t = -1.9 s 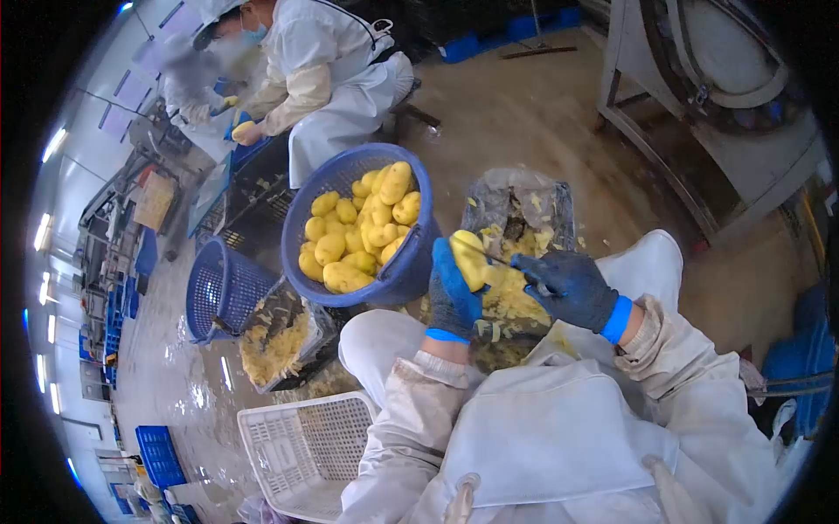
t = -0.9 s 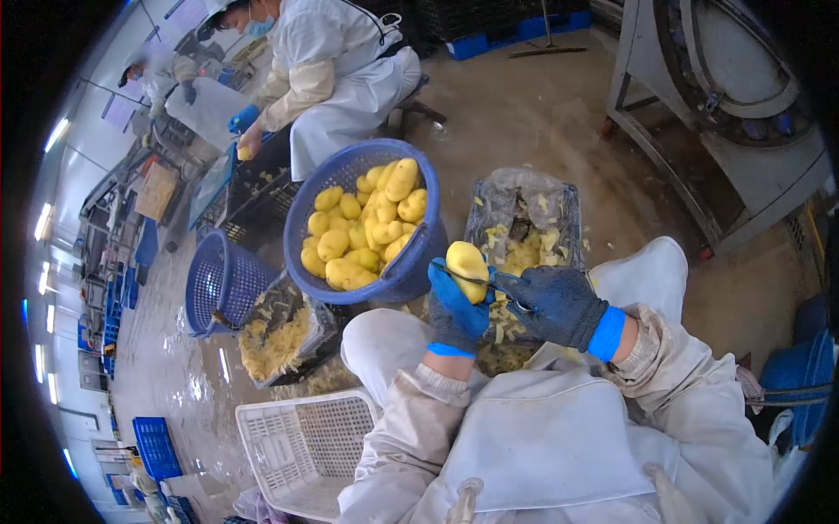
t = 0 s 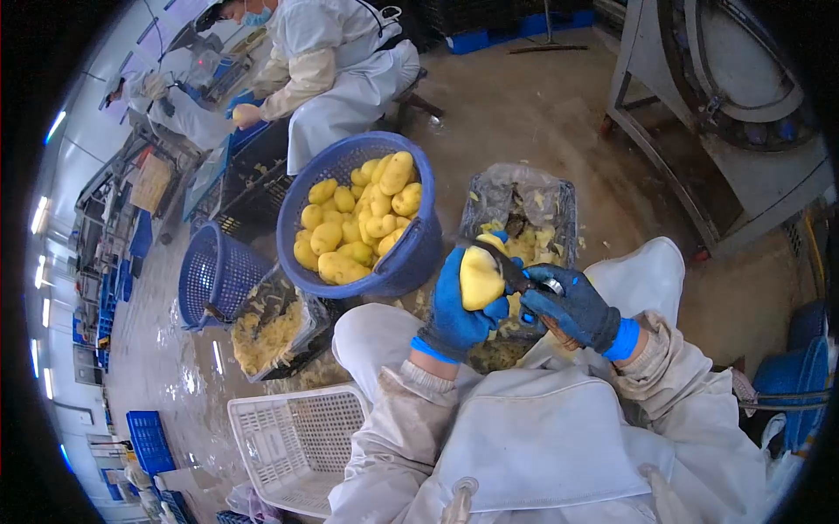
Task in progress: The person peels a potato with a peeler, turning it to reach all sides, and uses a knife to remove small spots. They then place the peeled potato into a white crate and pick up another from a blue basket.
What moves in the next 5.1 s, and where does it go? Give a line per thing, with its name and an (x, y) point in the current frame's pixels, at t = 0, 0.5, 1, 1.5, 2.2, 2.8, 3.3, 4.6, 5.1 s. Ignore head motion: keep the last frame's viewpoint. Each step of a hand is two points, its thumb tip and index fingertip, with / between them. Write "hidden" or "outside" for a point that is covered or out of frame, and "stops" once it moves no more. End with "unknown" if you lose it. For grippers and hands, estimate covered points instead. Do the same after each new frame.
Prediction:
peeled potato with a deep crease: (481, 272) (476, 256) (468, 259) (486, 270) (457, 254) (450, 257) (444, 264) (423, 272) (411, 272)
dark knife with wooden handle: (520, 280) (538, 265) (521, 261) (521, 278) (537, 246) (499, 299) (491, 297) (463, 305) (463, 323)
metal peeler: (552, 286) (554, 289) (559, 278) (549, 286) (568, 276) (533, 320) hidden hidden hidden
left hand: (473, 261)/(495, 244) (471, 250)/(484, 235) (449, 235)/(484, 221) (508, 294)/(495, 257) (420, 233)/(461, 216) (420, 238)/(452, 217) (411, 251)/(443, 235) (392, 257)/(419, 244) (377, 258)/(405, 236)
right hand: (524, 297)/(514, 282) (537, 289)/(532, 254) (535, 292)/(525, 266) (526, 304)/(516, 279) (543, 282)/(542, 249) (523, 318)/(505, 289) (516, 321)/(495, 293) (496, 321)/(471, 296) (500, 339)/(476, 314)

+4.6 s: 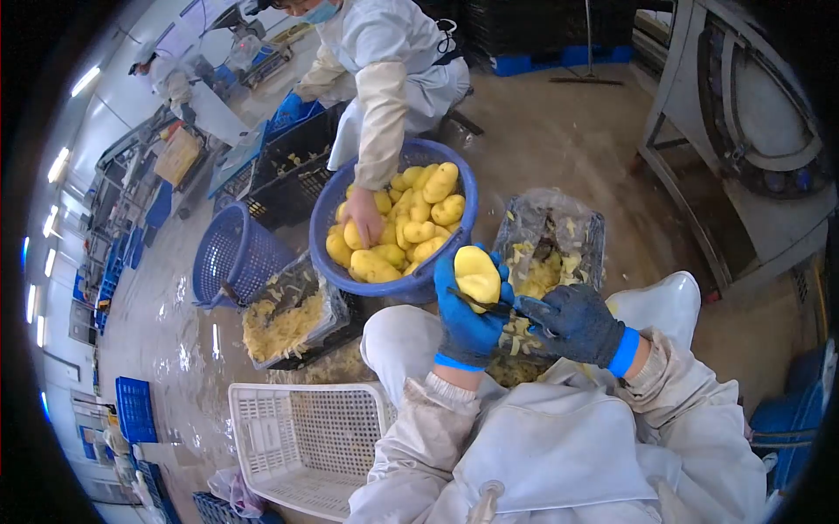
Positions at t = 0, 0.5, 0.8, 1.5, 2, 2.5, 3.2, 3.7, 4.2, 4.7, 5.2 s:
peeled potato with a deep crease: (477, 276) (465, 275) (473, 270) (490, 282) (507, 287) (508, 281) (507, 286) (515, 282) (408, 261) (327, 337) (305, 275)
dark knife with wooden handle: (511, 312) (512, 328) (517, 312) (517, 304) (530, 309) (529, 293) (543, 273) (575, 293) (502, 217) (506, 200) (496, 199)
metal peeler: hidden hidden hidden hidden hidden (554, 308) (559, 284) (552, 263) (543, 241) (534, 225) hidden
left hand: (450, 258)/(477, 250) (434, 257)/(463, 241) (440, 253)/(468, 233) (495, 284)/(481, 257) (468, 273)/(495, 254) (472, 264)/(502, 243) (477, 271)/(495, 248) (471, 266)/(503, 242) (376, 258)/(400, 227) (306, 339)/(316, 324) (293, 272)/(310, 256)
right hand: (539, 330)/(521, 304) (542, 348)/(526, 320) (539, 339)/(526, 308) (533, 326)/(523, 295) (530, 321)/(524, 293) (533, 319)/(528, 294) (530, 301)/(536, 265) (556, 274)/(551, 267) (518, 254)/(515, 236) (531, 228)/(535, 224) (541, 218)/(540, 211)

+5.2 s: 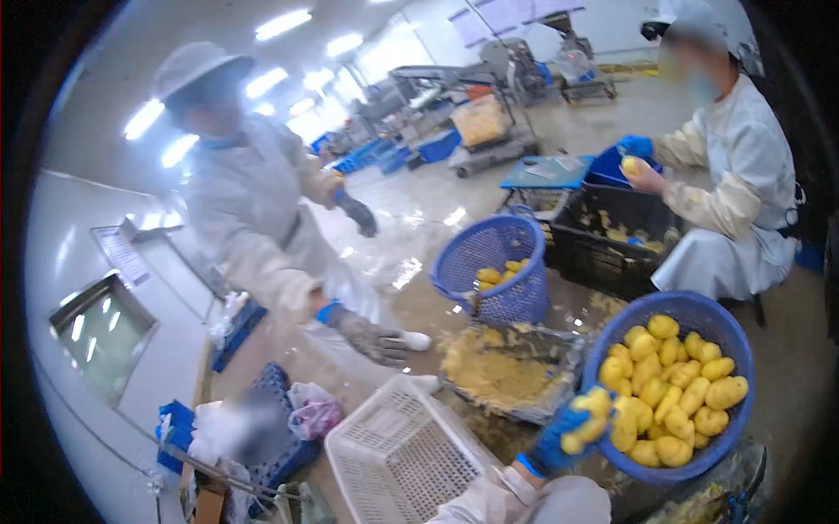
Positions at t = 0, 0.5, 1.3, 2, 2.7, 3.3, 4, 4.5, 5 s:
peeled potato with a deep crease: (587, 421) hidden (547, 455) (554, 182) hidden hidden hidden hidden hidden
dark knife with wooden handle: (750, 491) hidden hidden (770, 482) hidden hidden hidden hidden hidden
metal peeler: hidden hidden hidden (760, 500) hidden hidden hidden outside hidden
long yellow potato: (726, 392) (726, 392) (726, 392) (726, 392) (726, 392) (726, 392) (738, 392) outside outside

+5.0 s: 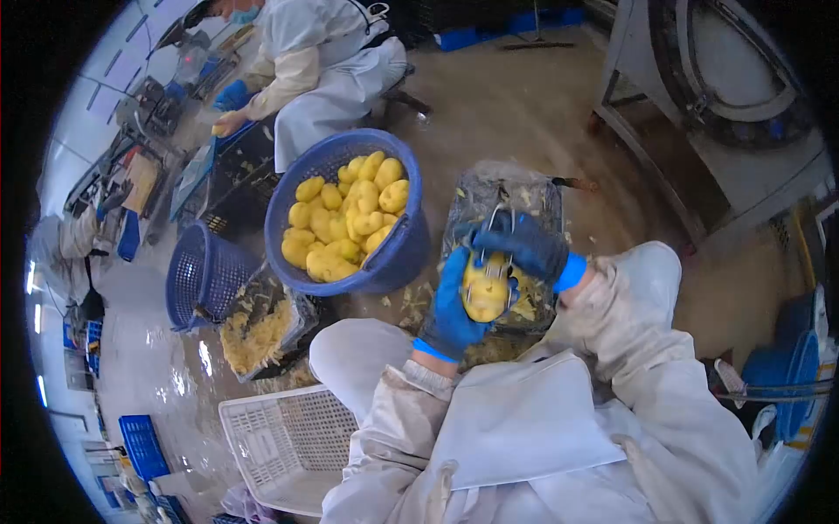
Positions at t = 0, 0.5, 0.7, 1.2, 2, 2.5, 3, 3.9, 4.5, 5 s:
metal peeler: (492, 259) (521, 226) (540, 202) (549, 198) (550, 202) (542, 212) (541, 213) (519, 235) (535, 208) (529, 207)
long yellow potato: (486, 284) (495, 283) (494, 277) (487, 274) (491, 273) (481, 259) (486, 257) (486, 263) (498, 267) (492, 277)
left hand: (451, 254)/(491, 254) (479, 252)/(507, 254) (486, 251)/(504, 242) (468, 249)/(500, 248) (478, 244)/(503, 247) (469, 235)/(477, 230) (469, 231)/(485, 233) (470, 238)/(500, 236) (478, 240)/(511, 243) (472, 253)/(499, 251)
right hand: (481, 238)/(472, 224) (529, 199)/(518, 202) (543, 185)/(532, 186) (548, 182)/(534, 187) (559, 180)/(546, 178) (538, 200)/(530, 196) (544, 191)/(536, 188) (533, 205)/(517, 213) (536, 195)/(528, 195) (538, 189)/(527, 185)

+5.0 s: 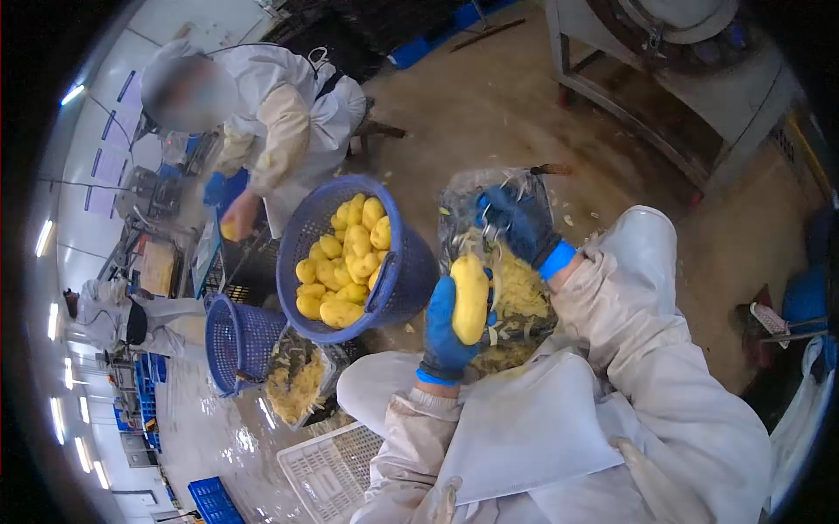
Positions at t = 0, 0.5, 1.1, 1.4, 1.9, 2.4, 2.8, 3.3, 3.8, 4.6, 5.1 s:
metal peeler: (488, 220) (490, 225) (481, 243) (476, 245) (496, 223) (495, 212) (503, 217) (462, 261) (471, 243) (470, 240) (468, 284)
long yellow potato: (469, 299) (466, 303) (458, 300) (460, 298) (457, 295) (458, 292) (453, 289) (455, 288) (463, 291) (468, 299) (461, 296)
left hand: (438, 285)/(469, 273) (456, 296)/(453, 267) (430, 284)/(461, 270) (432, 281)/(469, 268) (430, 275)/(464, 263) (428, 275)/(461, 265) (420, 273)/(452, 258) (419, 273)/(457, 256) (426, 275)/(462, 258) (432, 280)/(462, 259) (427, 281)/(453, 268)
right hand: (491, 200)/(480, 199) (487, 214)/(480, 213) (489, 200)/(477, 207) (496, 198)/(482, 203) (500, 193)/(488, 203) (490, 201)/(479, 204) (512, 179)/(494, 190) (482, 203)/(470, 207) (480, 202)/(461, 212) (486, 188)/(474, 197) (481, 208)/(470, 218)

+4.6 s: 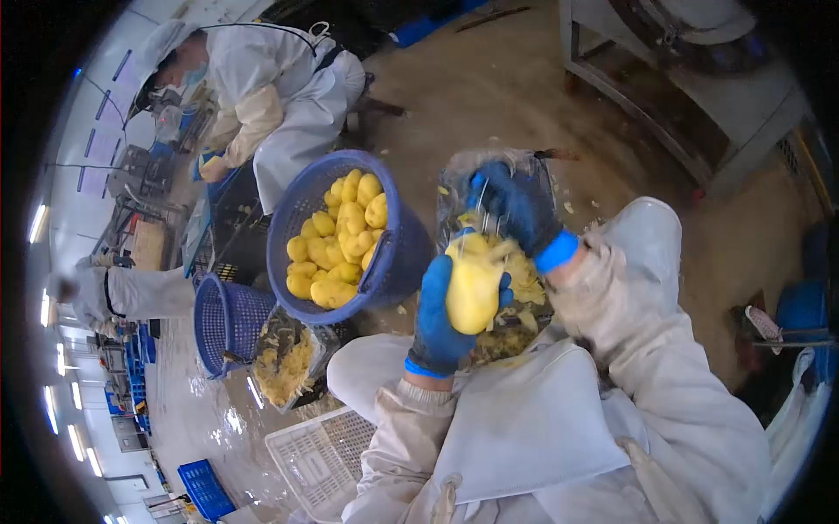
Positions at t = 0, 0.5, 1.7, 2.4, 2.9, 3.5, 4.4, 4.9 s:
metal peeler: (477, 220) (472, 267) (487, 217) (499, 198) (512, 191) (470, 278) (538, 179) (540, 220)
long yellow potato: (473, 283) (464, 279) (458, 282) (455, 269) (452, 267) (462, 284) (414, 275) (239, 333)
left hand: (435, 261)/(468, 240) (429, 262)/(456, 249) (431, 262)/(464, 251) (467, 262)/(454, 241) (428, 245)/(446, 243) (444, 263)/(460, 242) (384, 263)/(409, 245) (231, 343)/(229, 319)
right hand: (497, 166)/(482, 175) (490, 187)/(476, 197) (505, 173)/(490, 175) (494, 185)/(483, 189) (513, 176)/(503, 182) (469, 210)/(454, 232) (552, 147)/(535, 159) (551, 183)/(543, 192)

